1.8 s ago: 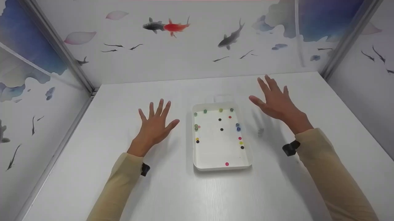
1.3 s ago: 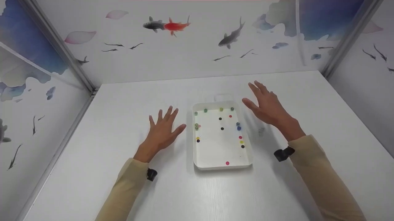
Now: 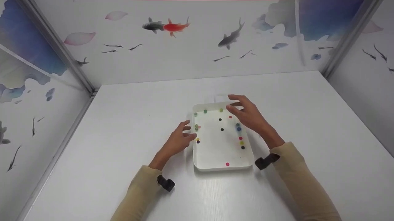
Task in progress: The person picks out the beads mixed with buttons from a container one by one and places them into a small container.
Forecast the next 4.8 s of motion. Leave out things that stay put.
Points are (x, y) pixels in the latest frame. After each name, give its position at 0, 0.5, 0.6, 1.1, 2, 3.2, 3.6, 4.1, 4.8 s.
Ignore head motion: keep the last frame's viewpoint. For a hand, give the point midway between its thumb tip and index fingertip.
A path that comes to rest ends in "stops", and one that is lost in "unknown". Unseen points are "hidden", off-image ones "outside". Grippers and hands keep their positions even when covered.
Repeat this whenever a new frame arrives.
right hand: (230, 103) (223, 105) (220, 104) (208, 107) (202, 118) (199, 124) stops

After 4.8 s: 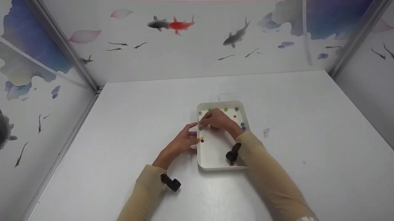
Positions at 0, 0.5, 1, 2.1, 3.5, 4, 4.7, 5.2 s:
greenish glass bead: (201, 123) (202, 121) (204, 114) (220, 98) (230, 92) hidden hidden hidden
right hand: (203, 124) (204, 121) (207, 114) (222, 97) (232, 90) stops

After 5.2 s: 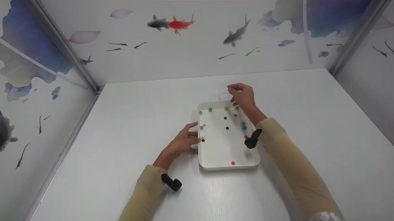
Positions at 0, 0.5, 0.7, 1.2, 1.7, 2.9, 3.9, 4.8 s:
right hand: (231, 90) (224, 95) (222, 97) (218, 102) (215, 106) (205, 120) (204, 126) (205, 128)

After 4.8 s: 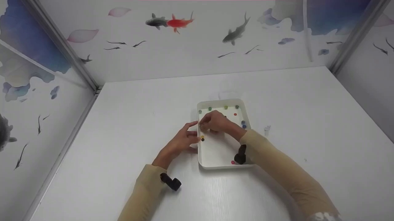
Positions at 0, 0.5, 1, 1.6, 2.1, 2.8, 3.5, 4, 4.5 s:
greenish glass bead: (201, 126) (201, 126) (201, 126) (203, 122) (206, 119) (210, 114) (217, 106) (219, 100) (225, 93)
right hand: (204, 127) (204, 127) (204, 125) (206, 122) (208, 120) (212, 115) (219, 107) (220, 99) (226, 94)

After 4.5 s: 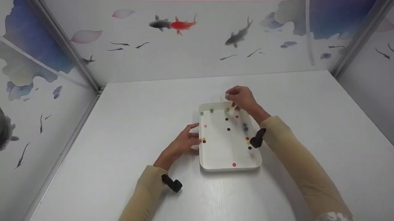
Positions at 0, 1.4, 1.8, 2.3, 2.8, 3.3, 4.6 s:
right hand: (228, 96) (234, 93) (235, 93) (232, 92) (230, 94) (224, 98) (215, 102)

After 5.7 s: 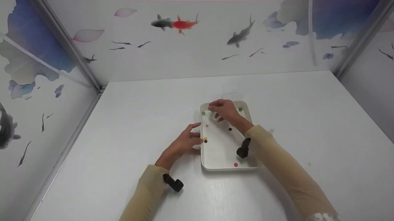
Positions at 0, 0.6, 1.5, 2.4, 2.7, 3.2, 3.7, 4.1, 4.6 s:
right hand: (212, 107) (211, 108) (208, 112) (206, 113) (206, 113) (207, 115) (206, 114) (207, 112) (210, 110)

